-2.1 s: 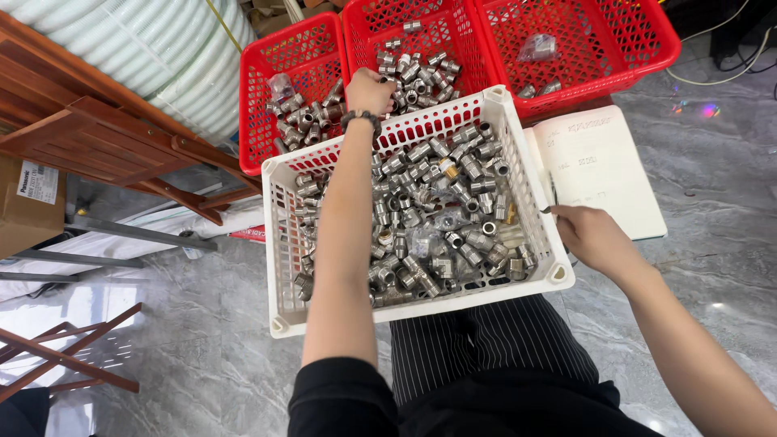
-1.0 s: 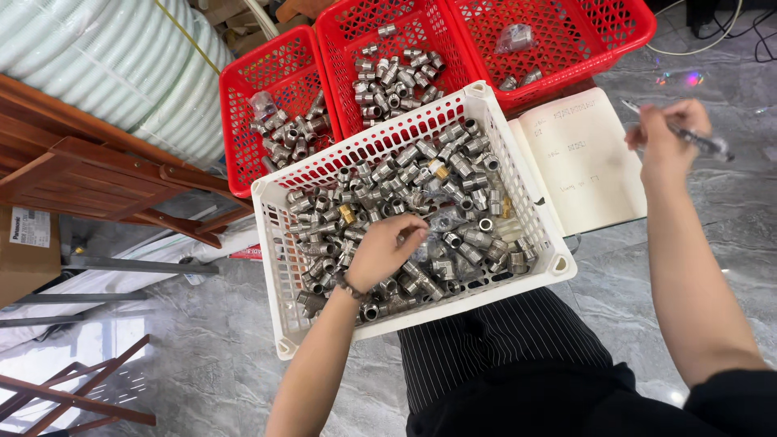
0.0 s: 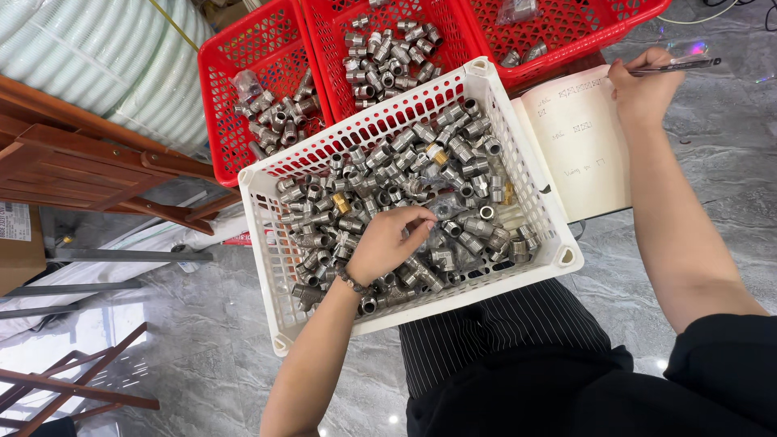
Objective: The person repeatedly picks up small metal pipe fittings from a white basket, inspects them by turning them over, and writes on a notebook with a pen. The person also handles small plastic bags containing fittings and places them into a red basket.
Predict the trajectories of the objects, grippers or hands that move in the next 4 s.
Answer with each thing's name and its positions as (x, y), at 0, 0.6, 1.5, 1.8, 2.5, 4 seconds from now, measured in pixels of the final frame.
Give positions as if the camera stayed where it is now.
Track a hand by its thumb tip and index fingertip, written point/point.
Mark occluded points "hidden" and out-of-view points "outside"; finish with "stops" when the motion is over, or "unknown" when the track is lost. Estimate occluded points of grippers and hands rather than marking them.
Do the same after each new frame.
dark ballpoint pen: (665, 68) (637, 100) hidden hidden hidden hidden
silver threaded straight fitting: hidden hidden hidden (440, 214) (426, 191) (380, 182)
left hand: (430, 225)/(436, 221) (429, 222)/(435, 217) (409, 213)/(412, 210) (406, 217)/(410, 213) (400, 198)/(410, 193) (381, 198)/(362, 176)
right hand: (610, 62)/(623, 79) (585, 79)/(597, 79) (522, 115)/(512, 103) (461, 232)/(450, 218) (428, 190)/(433, 178) (392, 186)/(378, 164)

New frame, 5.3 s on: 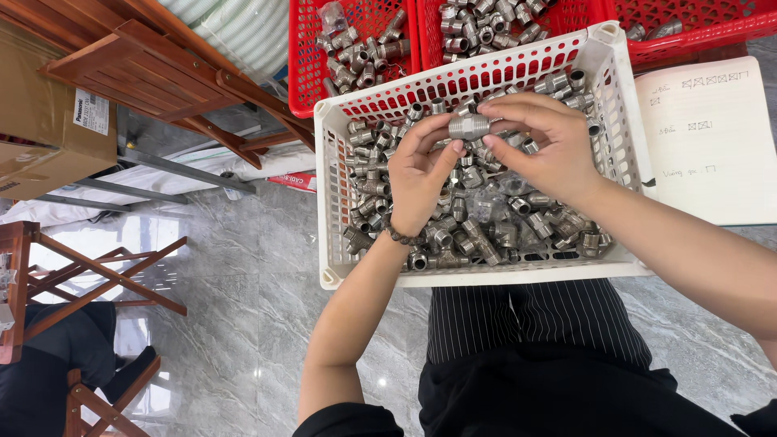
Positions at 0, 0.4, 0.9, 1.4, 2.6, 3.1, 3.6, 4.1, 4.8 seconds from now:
silver threaded straight fitting: (469, 126) (468, 131) (466, 136) (477, 136) (487, 68) hidden hidden hidden hidden
left hand: (455, 145)/(447, 119) (455, 147)/(447, 122) (445, 143)/(446, 139) (467, 154)/(461, 131) (465, 66)/(474, 88) outside/(508, 2) (534, 57)/(523, 38) (456, 132)/(453, 106) (461, 130)/(465, 119)
right hand: (479, 140)/(479, 113) (485, 132)/(478, 123) (477, 151)/(472, 123) (487, 129)/(484, 137) (493, 187)/(505, 202) (546, 255)/(565, 254) (717, 147)/(692, 176) (601, 153)/(606, 142) (748, 77)/(751, 78)

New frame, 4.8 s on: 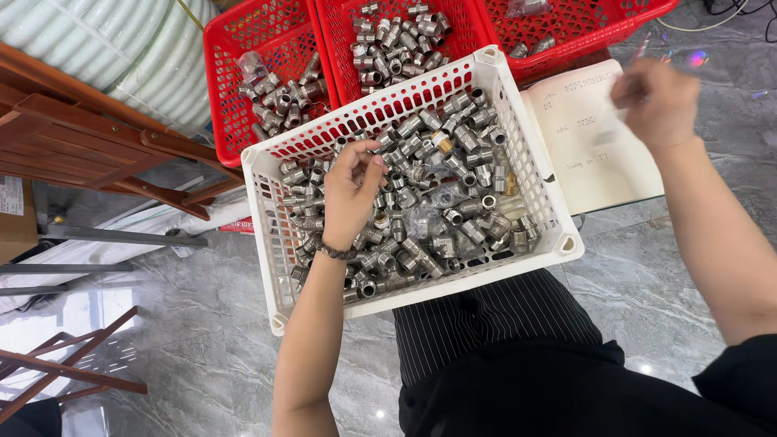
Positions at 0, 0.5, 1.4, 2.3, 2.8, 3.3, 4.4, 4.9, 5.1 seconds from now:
dark ballpoint pen: (636, 67) (672, 90) (668, 81) hidden hidden hidden hidden hidden hidden
metal fitting in clear plastic bag: (421, 223) (421, 223) (421, 223) (421, 223) (429, 218) (428, 215) (389, 142) (399, 144) (399, 145)
left hand: (379, 162)/(381, 151) (382, 163)/(388, 158) (384, 165)/(389, 160) (397, 181)/(402, 184) (427, 232)/(422, 221) (422, 215)/(419, 215) (371, 153)/(370, 137) (376, 160)/(370, 135) (377, 161)/(371, 136)
right hand: (614, 80)/(616, 80) (623, 55)/(634, 76) (625, 65)/(635, 83) (538, 139)/(532, 130) (543, 116)/(537, 105) (481, 88)/(472, 91) (405, 159)/(404, 126) (409, 152)/(407, 141) (407, 157)/(403, 147)

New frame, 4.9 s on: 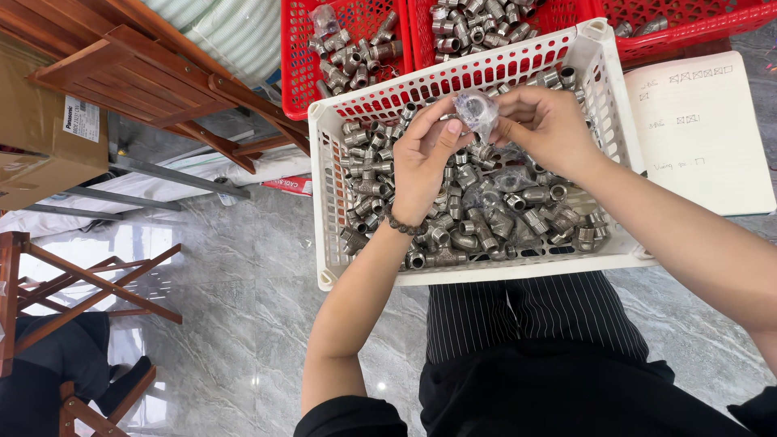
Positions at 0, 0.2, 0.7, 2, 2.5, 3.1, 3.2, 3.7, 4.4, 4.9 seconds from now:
metal fitting in clear plastic bag: (476, 114) (476, 116) (471, 110) (473, 110) (475, 113) (493, 115) (492, 118) (491, 118) outside outside
left hand: (454, 127)/(451, 99) (454, 127)/(452, 101) (437, 121)/(439, 103) (456, 133)/(450, 108) (475, 146)/(463, 132) (489, 162)/(488, 147) (477, 150)/(472, 131) (477, 141)/(468, 114) (467, 136)/(472, 125) (470, 140)/(475, 127)
right hand: (486, 124)/(485, 112) (483, 129)/(480, 118) (492, 119)/(492, 97) (491, 122)/(497, 105) (492, 120)/(473, 115) (491, 126)/(478, 119) (494, 125)/(481, 119) (495, 125)/(490, 100) outside outside

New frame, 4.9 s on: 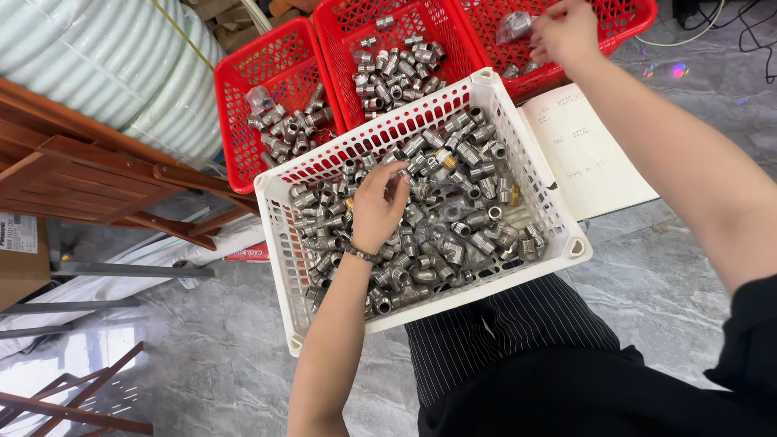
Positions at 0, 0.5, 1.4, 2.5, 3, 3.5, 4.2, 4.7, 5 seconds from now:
dark ballpoint pen: hidden hidden (667, 143) (668, 160) (666, 161) (565, 173) hidden hidden hidden
left hand: (405, 179)/(407, 167) (409, 181)/(414, 172) (422, 193)/(429, 184) (427, 196)/(434, 189) (428, 198)/(435, 190) (421, 191)/(431, 187) (441, 221)/(451, 199) (435, 221)/(442, 211) (437, 210)/(442, 203)
right hand: (532, 27)/(533, 23) (528, 170)/(525, 154) (652, 122)/(647, 136) (607, 156)/(622, 167) (611, 156)/(627, 165) (554, 156)/(544, 148) (547, 133)/(539, 108) (479, 121)/(472, 105) (392, 117)/(379, 84)

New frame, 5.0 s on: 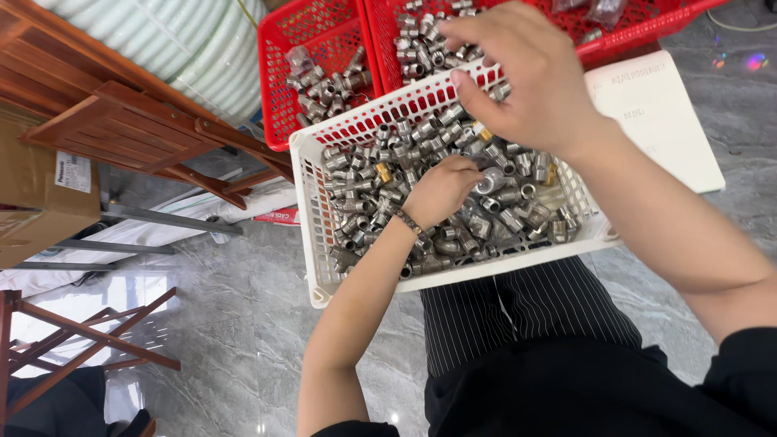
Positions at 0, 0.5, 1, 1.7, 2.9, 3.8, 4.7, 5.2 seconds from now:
metal fitting in clear plastic bag: (489, 181) (425, 119) (423, 112) (410, 120) (422, 118) (433, 124) (578, 5) (590, 14)
left hand: (475, 188)/(481, 180) (402, 131)/(402, 120) (394, 131)/(392, 109) (408, 137)/(394, 106) (414, 143)/(407, 135) (415, 149)/(421, 157) (411, 144)/(418, 147) (416, 147)/(423, 149)
right hand: (451, 76)/(442, 38) (448, 106)/(430, 81) (441, 121)/(436, 86) (423, 141)/(418, 131) (437, 110)/(434, 103) (435, 122)/(440, 93) outside outside

